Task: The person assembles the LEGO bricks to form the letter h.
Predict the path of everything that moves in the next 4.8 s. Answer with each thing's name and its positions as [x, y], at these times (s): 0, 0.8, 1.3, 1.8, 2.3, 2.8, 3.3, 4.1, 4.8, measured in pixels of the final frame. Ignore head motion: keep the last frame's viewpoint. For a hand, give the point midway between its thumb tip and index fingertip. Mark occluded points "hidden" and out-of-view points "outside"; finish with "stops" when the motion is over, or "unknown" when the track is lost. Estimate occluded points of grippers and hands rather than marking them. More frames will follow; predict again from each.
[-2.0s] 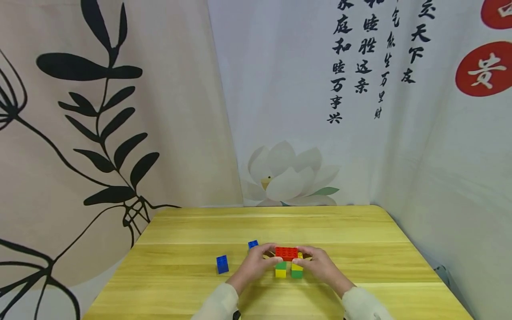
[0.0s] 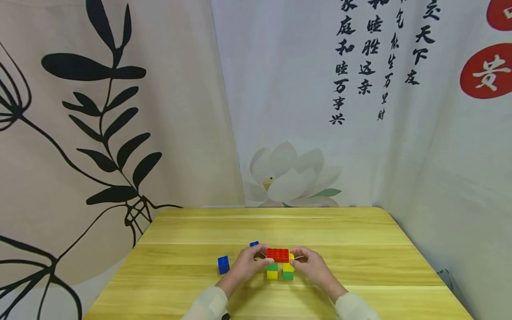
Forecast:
blue square LEGO brick: [223, 265] [223, 265] [223, 265] [223, 265] [223, 265] [223, 264] [223, 264] [226, 250] [243, 237]
left hand: [268, 254] [262, 260] [250, 249] [227, 242] [214, 250] [216, 260] [217, 263] [221, 248] [237, 235]

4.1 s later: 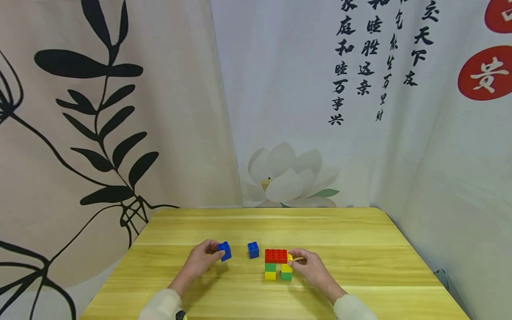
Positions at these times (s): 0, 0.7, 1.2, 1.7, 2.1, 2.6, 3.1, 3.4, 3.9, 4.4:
blue square LEGO brick: [225, 251] [241, 238] [258, 232] [268, 238] [269, 246] stops
left hand: [219, 249] [235, 236] [252, 229] [262, 235] [263, 242] [265, 244] stops

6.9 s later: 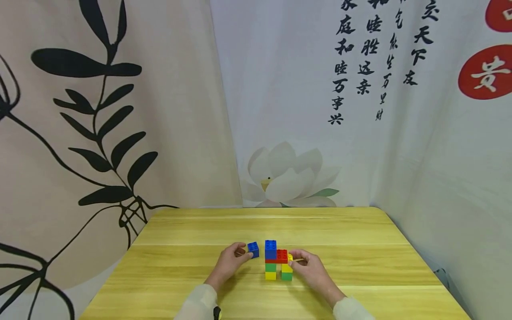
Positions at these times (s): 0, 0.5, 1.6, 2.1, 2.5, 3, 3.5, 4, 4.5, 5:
blue square LEGO brick: [253, 250] [253, 250] [251, 248] [249, 240] [252, 232] [258, 230] [264, 232] [270, 237] stops
left hand: [245, 249] [246, 247] [245, 247] [244, 238] [246, 229] [252, 226] [258, 229] [263, 232] [264, 234] [266, 237]

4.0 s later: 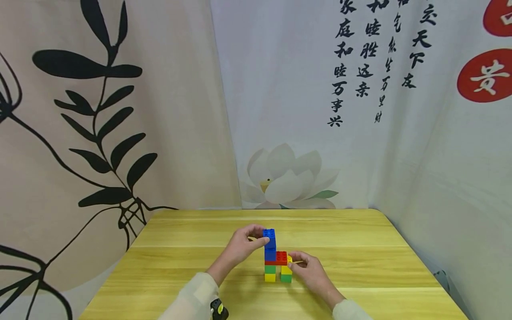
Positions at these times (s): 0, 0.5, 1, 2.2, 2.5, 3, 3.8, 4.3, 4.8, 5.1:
red, yellow and green LEGO arch: [278, 266] [278, 266] [278, 266] [277, 266] [277, 266] [277, 266] [277, 269] [276, 272] [276, 275] [275, 276]
left hand: [263, 234] [264, 236] [266, 239] [264, 244] [264, 250] [263, 247] [261, 248] [261, 254] [263, 258] [262, 260]
right hand: [282, 259] [281, 259] [282, 259] [281, 259] [282, 259] [283, 263] [281, 266] [281, 270] [280, 274] [279, 275]

